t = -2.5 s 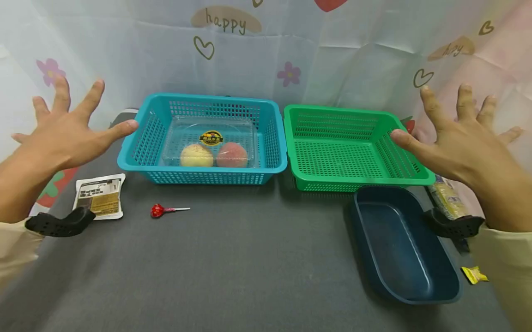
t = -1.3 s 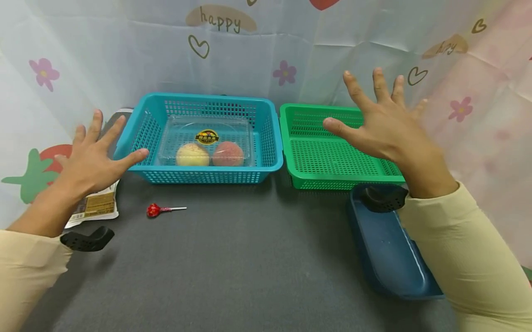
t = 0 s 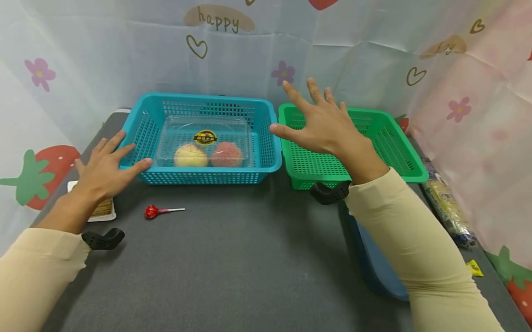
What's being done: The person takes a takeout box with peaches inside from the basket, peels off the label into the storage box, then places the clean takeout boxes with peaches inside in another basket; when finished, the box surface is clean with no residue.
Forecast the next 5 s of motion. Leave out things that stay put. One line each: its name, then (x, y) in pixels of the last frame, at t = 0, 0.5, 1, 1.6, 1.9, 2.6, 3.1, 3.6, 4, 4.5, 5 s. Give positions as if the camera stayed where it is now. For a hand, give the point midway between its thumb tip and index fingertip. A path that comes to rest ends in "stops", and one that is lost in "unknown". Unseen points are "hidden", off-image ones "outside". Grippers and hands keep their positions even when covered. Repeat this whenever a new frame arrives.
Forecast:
clear plastic takeout box with two peaches: (205, 143) (205, 143) (205, 143) (205, 143) (205, 143) (203, 142) (205, 137) (219, 122) (227, 119) (244, 144) (258, 181)
round black and yellow sticker label: (205, 138) (205, 138) (205, 138) (205, 138) (205, 138) (205, 138) (203, 131) (220, 112) (230, 108) (250, 133) (265, 172)
right hand: (276, 109) (255, 107) (241, 114) (232, 125) unknown

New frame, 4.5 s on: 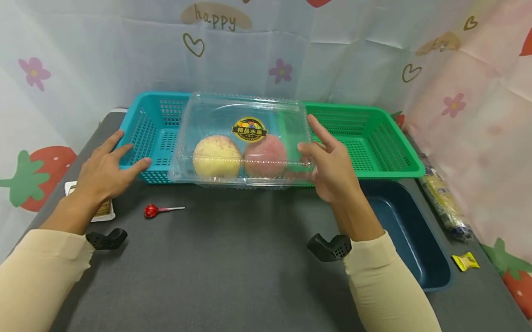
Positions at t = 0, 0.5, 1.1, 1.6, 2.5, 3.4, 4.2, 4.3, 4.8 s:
clear plastic takeout box with two peaches: (244, 141) (259, 179) (266, 212) (268, 222) stops
round black and yellow sticker label: (249, 130) (264, 169) (272, 203) (273, 214) stops
left hand: (146, 153) (146, 153) (145, 153) (146, 153) (146, 153) (137, 128) (173, 161) (179, 164) (217, 189)
right hand: (298, 132) (314, 169) (316, 197) (315, 206) (313, 212) stops

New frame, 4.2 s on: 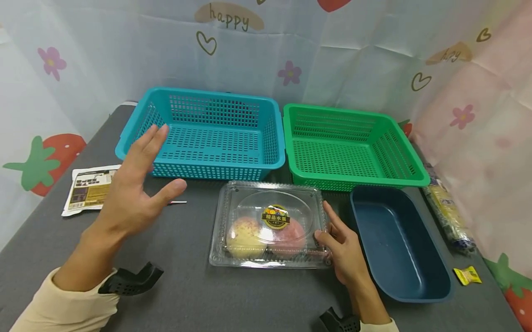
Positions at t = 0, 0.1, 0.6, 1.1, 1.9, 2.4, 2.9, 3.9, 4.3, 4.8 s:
round black and yellow sticker label: (276, 217) (276, 217) (276, 217) (276, 217) (276, 217) (276, 217) (276, 217) (275, 217) (275, 216) (288, 208)
left hand: (180, 156) (186, 159) (221, 185) (237, 198) (240, 206) stops
right hand: (313, 213) (313, 213) (313, 213) (313, 213) (316, 211) (314, 189) (277, 195) (274, 205) (273, 204) (286, 195)

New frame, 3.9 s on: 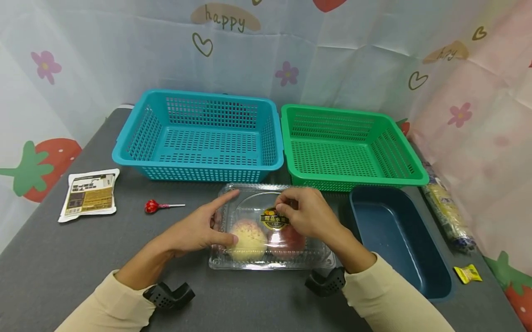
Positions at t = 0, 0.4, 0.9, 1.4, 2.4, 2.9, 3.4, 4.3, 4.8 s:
round black and yellow sticker label: (274, 219) (275, 218) (287, 209) (315, 209) (367, 216) (380, 221) (381, 226) (377, 236) (376, 236)
right hand: (273, 206) (272, 206) (285, 196) (311, 195) (358, 200) (370, 205) (370, 211) (363, 220) (364, 217)

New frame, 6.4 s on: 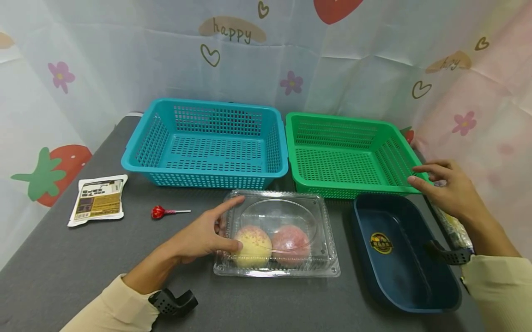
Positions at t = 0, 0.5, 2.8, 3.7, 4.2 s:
clear plastic takeout box with two peaches: (276, 233) (276, 234) (368, 147) (367, 142) (362, 151)
left hand: (241, 217) (241, 217) (320, 129) (329, 129) (327, 137)

